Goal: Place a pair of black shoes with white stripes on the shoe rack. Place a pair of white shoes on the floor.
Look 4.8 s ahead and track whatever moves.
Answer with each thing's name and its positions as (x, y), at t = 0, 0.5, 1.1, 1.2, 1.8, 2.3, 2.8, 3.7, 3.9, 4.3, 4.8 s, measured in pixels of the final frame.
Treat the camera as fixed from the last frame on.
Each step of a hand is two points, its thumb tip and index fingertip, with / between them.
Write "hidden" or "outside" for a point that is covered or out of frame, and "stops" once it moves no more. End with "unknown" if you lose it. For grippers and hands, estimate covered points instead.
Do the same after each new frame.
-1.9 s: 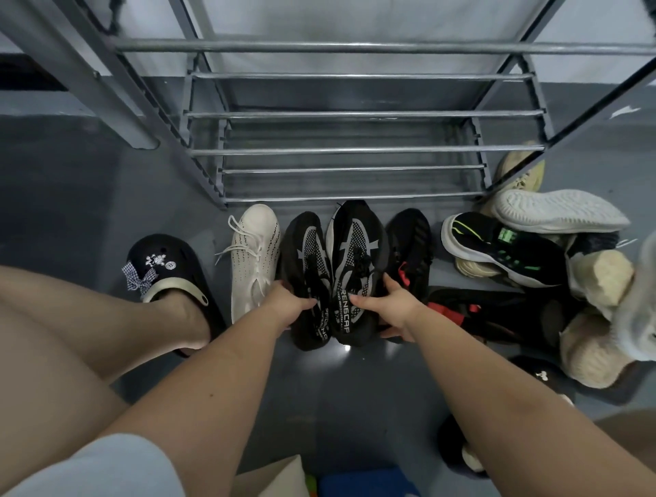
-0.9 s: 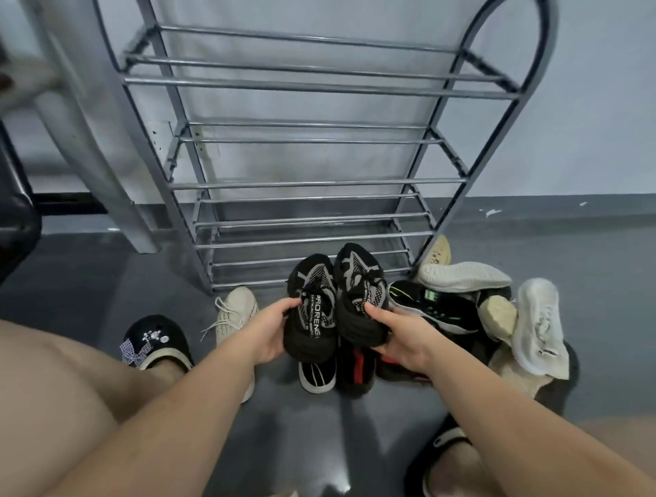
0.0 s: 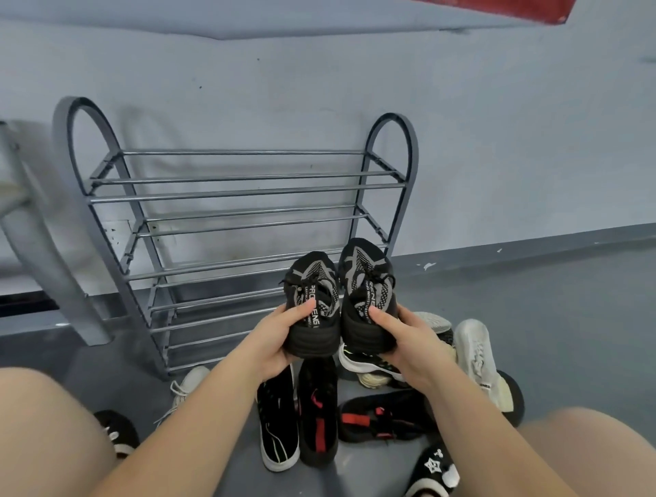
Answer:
black sneaker with white stripes: (313, 303) (318, 260) (239, 185) (216, 179) (162, 165) (159, 169) (149, 168) stops
black sneaker with white stripes: (367, 295) (381, 249) (312, 182) (288, 178) (222, 161) (216, 165) (214, 170) (211, 167) stops
left hand: (318, 304)/(324, 303) (317, 260)/(333, 257) (231, 172)/(251, 178) (205, 163)/(226, 170) (145, 145)/(156, 152) (144, 152)/(146, 158) (149, 162)/(142, 157) (161, 186)/(111, 160) (198, 219)/(157, 180) (285, 332)/(283, 285) (351, 357)/(350, 316)
right hand: (367, 310)/(364, 299) (388, 259)/(380, 253) (305, 177)/(300, 183) (276, 169)/(273, 177) (204, 149)/(201, 154) (196, 159)/(199, 166) (192, 157)/(203, 171) (197, 193)/(221, 168) (227, 233)/(251, 196) (316, 338)/(331, 296) (403, 357)/(417, 324)

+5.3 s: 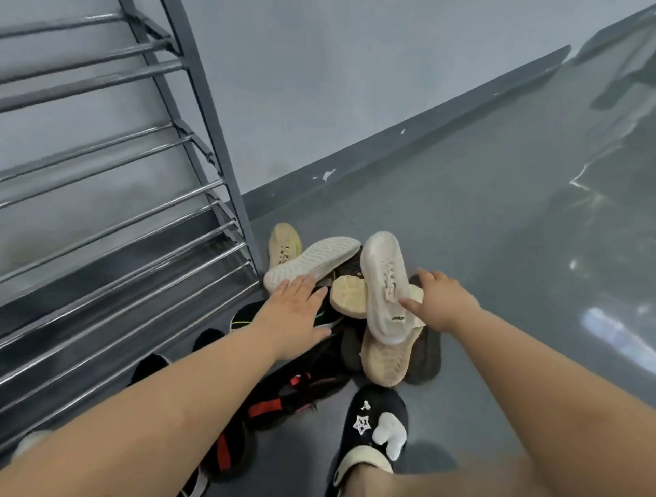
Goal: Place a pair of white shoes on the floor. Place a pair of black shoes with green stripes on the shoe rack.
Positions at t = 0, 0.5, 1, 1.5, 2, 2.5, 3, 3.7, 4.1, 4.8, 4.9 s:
white sneaker: (387, 287) (385, 286) (372, 290) (252, 315) (109, 422) (109, 450) (111, 463) (102, 442) stops
left hand: (334, 322)/(327, 278) (386, 323)/(367, 302) (365, 302)/(361, 291) (226, 359)/(224, 337) (28, 472)/(93, 443) (68, 483)/(93, 475) outside/(85, 491) (132, 470)/(110, 426) (201, 433)/(188, 382) (219, 363)/(206, 333) (219, 358)/(209, 330)
right hand: (398, 297)/(418, 265) (395, 304)/(410, 313) (370, 290)/(379, 302) (221, 341)/(245, 338) (54, 463)/(92, 450) outside/(88, 482) outside/(89, 489) (158, 468)/(176, 409) (256, 401)/(270, 353) (249, 335)/(258, 304) (245, 335)/(253, 306)

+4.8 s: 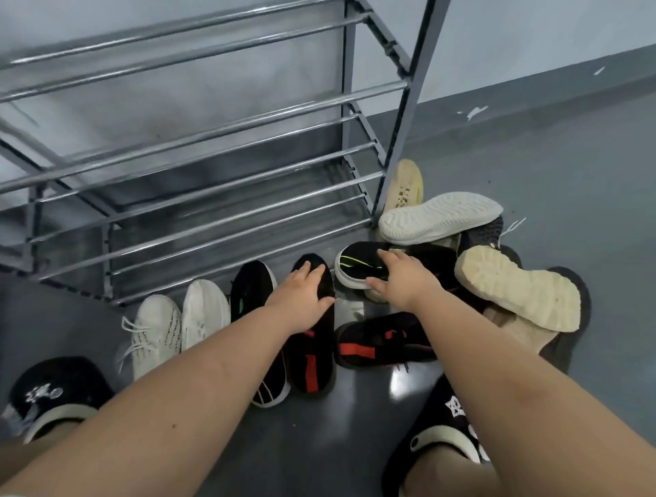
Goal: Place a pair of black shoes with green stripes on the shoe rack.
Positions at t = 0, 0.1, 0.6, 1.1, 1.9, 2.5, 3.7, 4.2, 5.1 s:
black sneaker with green stripes: (398, 267) (398, 267) (397, 264) (398, 275) (258, 358) (219, 309) (312, 308) (319, 308) (318, 303)
black sneaker with green stripes: (256, 313) (256, 313) (256, 313) (256, 313) (256, 313) (256, 313) (260, 331) (265, 331) (261, 329)
left hand: (333, 295)/(322, 259) (331, 289)/(323, 257) (350, 262)/(350, 262) (352, 273)/(349, 271) (195, 328)/(202, 338) (165, 328)/(190, 330) (238, 312)/(233, 295) (240, 300)/(228, 305) (238, 305)/(230, 283)
right hand: (367, 277)/(379, 246) (360, 274)/(372, 246) (364, 254)/(372, 233) (362, 259)/(375, 253) (211, 302)/(249, 311) (188, 322)/(280, 286) (308, 336)/(331, 321) (305, 326)/(335, 325) (321, 331)/(337, 323)

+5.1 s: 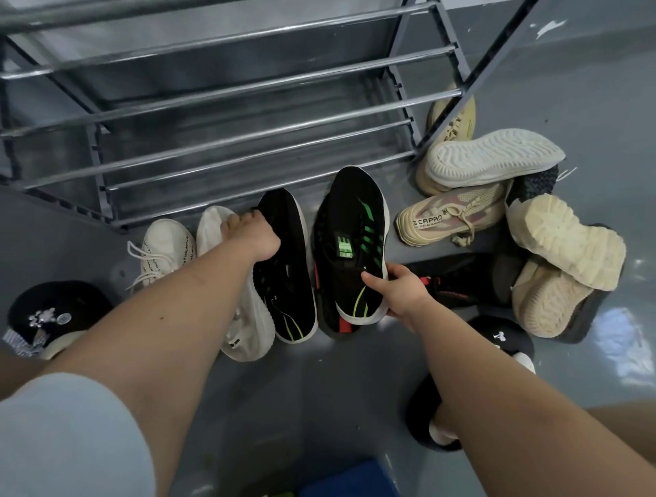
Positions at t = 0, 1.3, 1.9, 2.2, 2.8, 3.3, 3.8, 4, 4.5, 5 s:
black sneaker with green stripes: (354, 244) (357, 246) (355, 269) (355, 278) (357, 278) (355, 284) (360, 304) (397, 307) outside hidden
black sneaker with green stripes: (284, 265) (289, 273) (281, 279) (282, 279) (287, 274) (289, 274) (284, 277) (301, 272) (484, 215) hidden
left hand: (264, 239)/(252, 213) (276, 218)/(274, 220) (256, 281)/(249, 282) (278, 305)/(269, 307) (308, 306)/(264, 289) (308, 301)/(299, 293) (289, 311)/(297, 292) (294, 305)/(307, 296) (442, 280)/(465, 250) unknown
right hand: (360, 275)/(373, 267) (367, 273)/(369, 268) (367, 289)/(368, 282) (368, 299)/(368, 292) (370, 301)/(370, 294) (367, 301)/(365, 301) (361, 314)/(360, 311) (393, 327)/(386, 304) outside/(628, 306) unknown

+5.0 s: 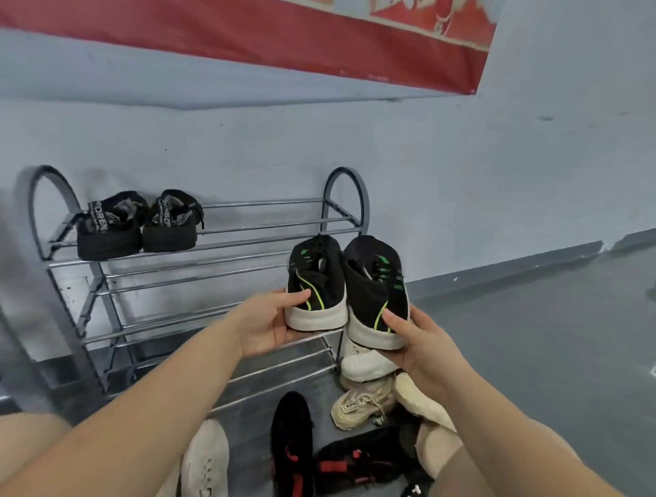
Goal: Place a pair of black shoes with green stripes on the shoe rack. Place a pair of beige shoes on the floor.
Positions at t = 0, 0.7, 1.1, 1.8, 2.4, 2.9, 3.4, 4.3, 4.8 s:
black sneaker with green stripes: (376, 292) (335, 220) (318, 216) (307, 217) (308, 215) (309, 215) (312, 221) stops
black sneaker with green stripes: (317, 283) (282, 223) (276, 221) stops
left hand: (312, 295)/(325, 295) (278, 233)/(288, 228) (276, 226)/(282, 221) (265, 210)/(267, 224) (281, 233)/(259, 212) (281, 235)/(255, 216) (289, 275)/(258, 240) (342, 392)/(336, 353) (378, 396)/(370, 373)
right hand: (380, 314)/(376, 298) (341, 231)/(338, 229) (331, 225)/(329, 225) (330, 210)/(323, 216) (312, 235)/(331, 216) (315, 235)/(334, 216) (307, 284)/(335, 246) (382, 389)/(390, 352) (416, 390)/(425, 369)

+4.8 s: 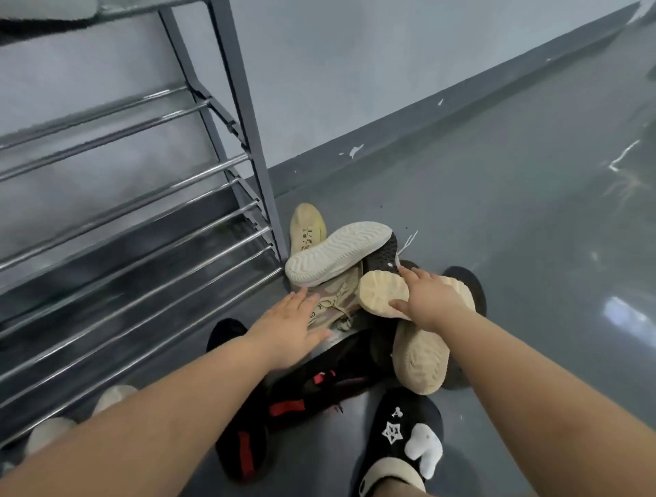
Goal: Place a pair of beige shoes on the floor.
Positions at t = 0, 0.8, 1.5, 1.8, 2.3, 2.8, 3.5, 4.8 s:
beige sneaker: (415, 295) (395, 301) (20, 483) outside outside outside outside (108, 474)
left hand: (331, 327)/(317, 288) (351, 290)/(353, 292) (20, 394)/(35, 358) outside outside (90, 487)/(119, 454) outside (147, 493)/(156, 481)
right hand: (388, 296)/(401, 260) (366, 274)/(389, 287) (57, 359)/(127, 376) outside/(54, 400) outside outside/(99, 452) (139, 471)/(143, 475) (136, 471)/(171, 431)

